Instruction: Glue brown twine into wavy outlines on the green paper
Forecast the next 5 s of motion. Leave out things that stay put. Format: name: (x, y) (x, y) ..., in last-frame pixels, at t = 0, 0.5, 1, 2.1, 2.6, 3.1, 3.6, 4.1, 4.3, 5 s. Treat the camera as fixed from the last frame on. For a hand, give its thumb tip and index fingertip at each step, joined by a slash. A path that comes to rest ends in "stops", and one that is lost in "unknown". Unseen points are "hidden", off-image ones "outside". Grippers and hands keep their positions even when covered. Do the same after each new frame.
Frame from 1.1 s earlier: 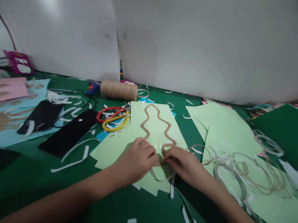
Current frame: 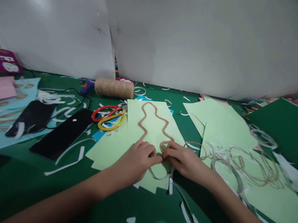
length of brown twine: (163, 159) (161, 159) (161, 158) (169, 145) (170, 144) (163, 142) (160, 140) (160, 141) stops
left hand: (147, 159)/(160, 161) (146, 157)/(155, 162) (155, 162)/(155, 162) (154, 162)/(154, 163) (160, 160)/(162, 160) (159, 161)/(161, 161) (158, 161)/(161, 161) (161, 161)/(164, 158) (160, 162)/(162, 161) (159, 174)/(163, 161)
right hand: (171, 156)/(164, 162) (167, 156)/(162, 161) (169, 157)/(164, 162) (179, 148)/(175, 152) (180, 150)/(176, 154) (169, 141)/(166, 146) (162, 136)/(160, 142) (164, 135)/(159, 136) (167, 142)/(161, 142) (167, 155)/(160, 154)

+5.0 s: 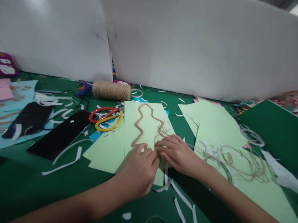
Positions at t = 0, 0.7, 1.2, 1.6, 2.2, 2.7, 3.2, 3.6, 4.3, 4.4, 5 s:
length of brown twine: (157, 142) (158, 138) (158, 137) (165, 132) (163, 132) (177, 128) (176, 140) (161, 133) (165, 137) stops
left hand: (155, 172)/(159, 160) (155, 165)/(160, 157) (156, 162)/(160, 158) (158, 147)/(158, 151) (159, 134)/(156, 137) (158, 136)/(157, 135) (159, 135)/(158, 136) (156, 136)/(157, 137) (154, 137)/(156, 140) (153, 137)/(156, 139) (153, 139)/(160, 134)
right hand: (162, 154)/(155, 153) (165, 136)/(158, 130) (164, 129)/(160, 129) (171, 139)/(170, 135) (170, 134)/(170, 137) (192, 128)/(191, 130) (200, 134)/(198, 131) (167, 136)/(165, 138) (171, 138)/(170, 142) (171, 138)/(170, 142) (170, 140)/(167, 142)

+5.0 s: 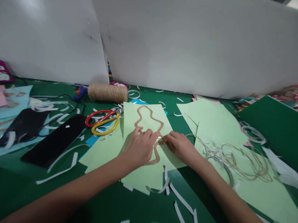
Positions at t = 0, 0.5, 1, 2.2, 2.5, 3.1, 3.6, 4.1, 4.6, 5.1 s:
light green paper sheet with twine outline: (150, 134) (150, 135) (150, 133) (156, 138) (156, 138) (157, 137) (156, 136) (156, 129) (154, 136) (155, 139)
length of brown twine: (162, 139) (162, 140) (163, 140) (165, 151) (163, 148) (159, 147) (158, 147) (154, 138) (148, 144) (142, 122)
left hand: (151, 141)/(158, 136) (143, 128)/(147, 127) (159, 143)/(158, 143) (148, 149)/(160, 155) (146, 153)/(159, 155) (145, 150)/(153, 151) (140, 147)/(150, 148) (129, 138)/(146, 138) (134, 127)/(138, 124) (135, 129)/(138, 125)
right hand: (168, 141)/(165, 144) (168, 139)/(166, 144) (171, 139)/(167, 143) (171, 154)/(167, 157) (170, 150)/(164, 150) (168, 144)/(161, 142) (166, 142)/(160, 141) (162, 138)/(157, 136) (155, 144)/(152, 145) (147, 121)/(139, 119)

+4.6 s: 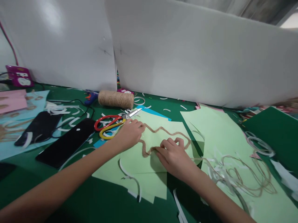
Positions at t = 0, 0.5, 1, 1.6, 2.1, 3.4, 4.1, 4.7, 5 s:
length of brown twine: (153, 149) (147, 127) (146, 127) (146, 128) (145, 127) (141, 131) (141, 130) (145, 149) (147, 151)
left hand: (139, 132)/(144, 130) (140, 134)/(144, 130) (141, 135)/(143, 132) (138, 135)/(143, 133) (137, 136)/(141, 136) (121, 135)/(131, 133) (124, 141)/(134, 140) (139, 153)/(141, 155) (141, 155)/(142, 156)
right hand: (160, 150)/(157, 151) (152, 127)/(145, 125) (154, 127)/(146, 128) (154, 127)/(146, 128) (151, 126)/(149, 130) (151, 130)/(146, 131) (146, 129)/(147, 124) (151, 128)/(144, 130) (153, 154)/(152, 155)

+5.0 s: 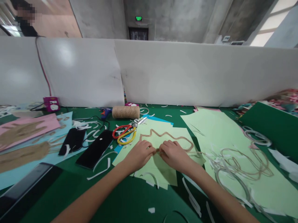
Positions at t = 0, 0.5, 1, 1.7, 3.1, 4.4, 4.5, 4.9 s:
left hand: (153, 153)/(153, 155) (153, 152)/(152, 154) (153, 152)/(151, 153) (152, 153)/(153, 156) (150, 156)/(155, 153) (149, 154)/(161, 149) stops
right hand: (162, 151)/(161, 153) (159, 150)/(158, 153) (159, 150)/(158, 153) (159, 151)/(159, 153) (164, 144)/(162, 145) (167, 143)/(170, 146) (167, 143)/(170, 146) (171, 144)/(170, 149)

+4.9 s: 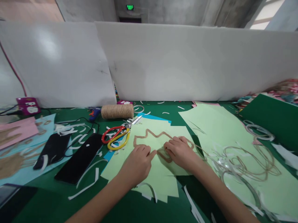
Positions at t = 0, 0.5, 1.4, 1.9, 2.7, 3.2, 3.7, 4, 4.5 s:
length of brown twine: (160, 152) (163, 155) (165, 158) (165, 159) (163, 158) (165, 160) (171, 156) (172, 154) (174, 152)
left hand: (147, 159)/(157, 153) (148, 160)/(158, 152) (143, 158)/(150, 159) (149, 159)/(150, 160) (149, 156)/(152, 157) (153, 164)/(166, 160) (155, 166)/(168, 162) (158, 164)/(168, 162) (159, 167)/(172, 159)
right hand: (169, 147)/(169, 153) (169, 154)/(169, 161) (172, 162)/(166, 162) (174, 160)/(167, 161) (175, 165)/(163, 159) (178, 164)/(165, 160) (178, 152)/(176, 155) (179, 147)/(177, 150) (179, 147)/(177, 149)

